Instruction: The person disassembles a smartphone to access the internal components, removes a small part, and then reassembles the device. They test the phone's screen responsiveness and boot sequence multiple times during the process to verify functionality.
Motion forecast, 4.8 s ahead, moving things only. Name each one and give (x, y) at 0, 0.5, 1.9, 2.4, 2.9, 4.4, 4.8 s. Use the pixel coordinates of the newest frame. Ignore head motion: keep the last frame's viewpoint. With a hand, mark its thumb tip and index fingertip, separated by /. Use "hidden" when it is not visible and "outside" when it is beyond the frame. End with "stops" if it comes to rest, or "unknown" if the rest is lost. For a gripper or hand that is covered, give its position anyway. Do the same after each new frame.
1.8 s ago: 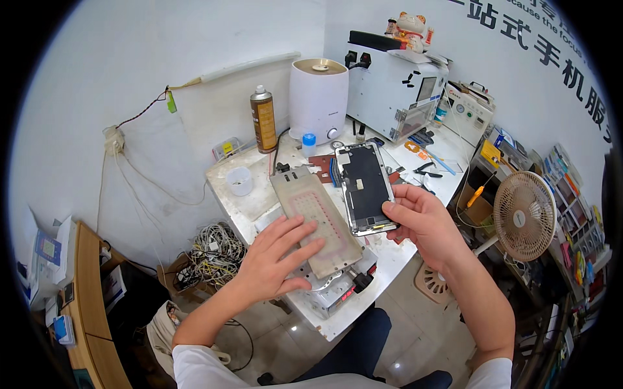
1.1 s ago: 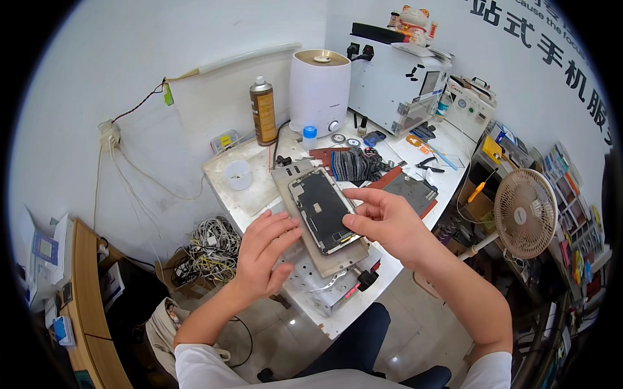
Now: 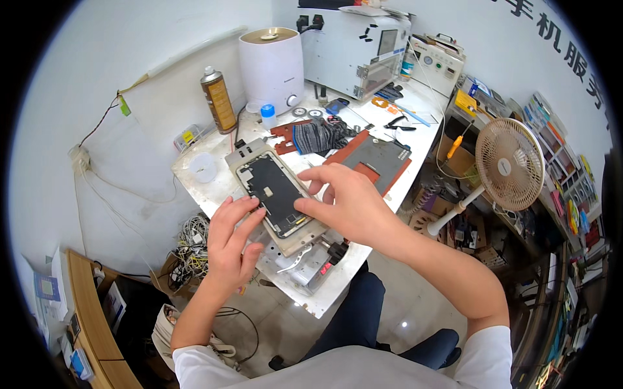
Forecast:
left hand: (265, 241)/(260, 211) (222, 245)/(204, 214) unknown
right hand: (306, 203)/(308, 179) (351, 238)/(337, 216) unknown

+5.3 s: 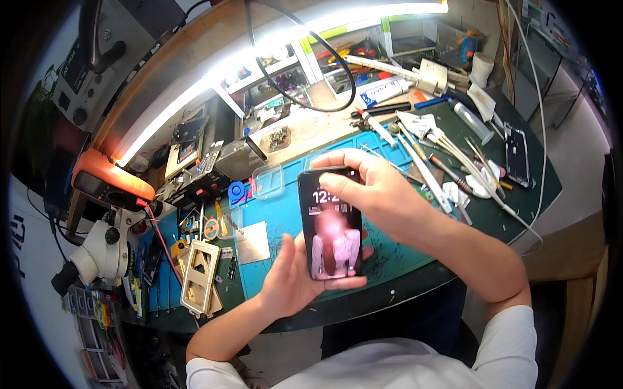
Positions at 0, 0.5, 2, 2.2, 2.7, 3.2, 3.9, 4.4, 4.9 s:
black smartphone: (332, 225) (299, 210) (288, 210) (283, 213) (281, 214) (281, 214) (281, 215) (281, 215) (273, 214)
left hand: (293, 236)/(341, 216) (304, 237)/(311, 203) (257, 214)/(310, 195) (252, 217)/(309, 199) (245, 218)/(300, 199) (245, 218)/(299, 197) unknown
right hand: (323, 182)/(314, 174) (335, 164)/(304, 194) (323, 223)/(308, 164) (321, 228)/(306, 167) (316, 257)/(287, 223) (314, 258)/(284, 226) (316, 258)/(285, 225) (308, 249)/(288, 206) (311, 245)/(292, 203)

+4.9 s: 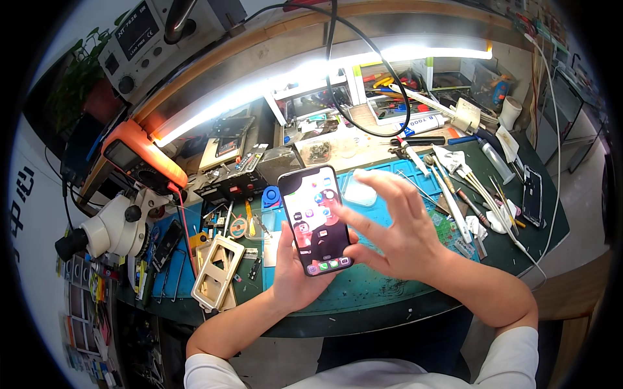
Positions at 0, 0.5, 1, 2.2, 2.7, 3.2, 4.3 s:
black smartphone: (315, 221) (327, 228) (339, 235) (321, 218) (303, 211) (317, 219) (321, 221)
left hand: (277, 220)/(335, 210) (286, 224)/(347, 220) (298, 228)/(360, 229) (283, 217)/(338, 209) (266, 212)/(324, 203) (277, 216)/(335, 207) (278, 217)/(337, 210)
right hand: (346, 255)/(337, 213) (347, 247)/(342, 198) (341, 259)/(334, 204) (336, 296)/(322, 261) (349, 284)/(336, 245) (346, 279)/(332, 234) (343, 277)/(333, 231)

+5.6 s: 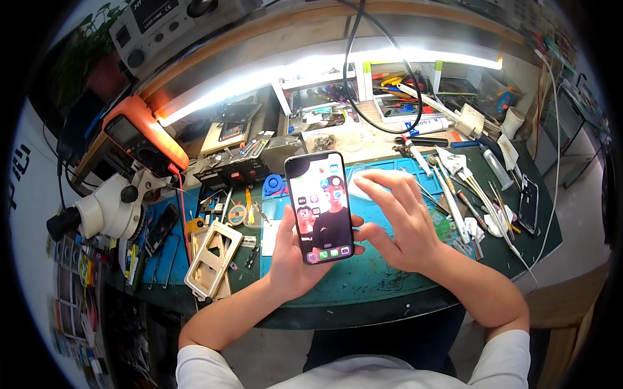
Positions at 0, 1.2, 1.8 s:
black smartphone: (320, 207) (323, 228) (322, 229)
left hand: (280, 203)/(340, 198) (294, 205)/(343, 200) (292, 205)/(341, 202)
right hand: (359, 229)/(357, 184) (371, 204)/(356, 180) (373, 210)/(356, 181)

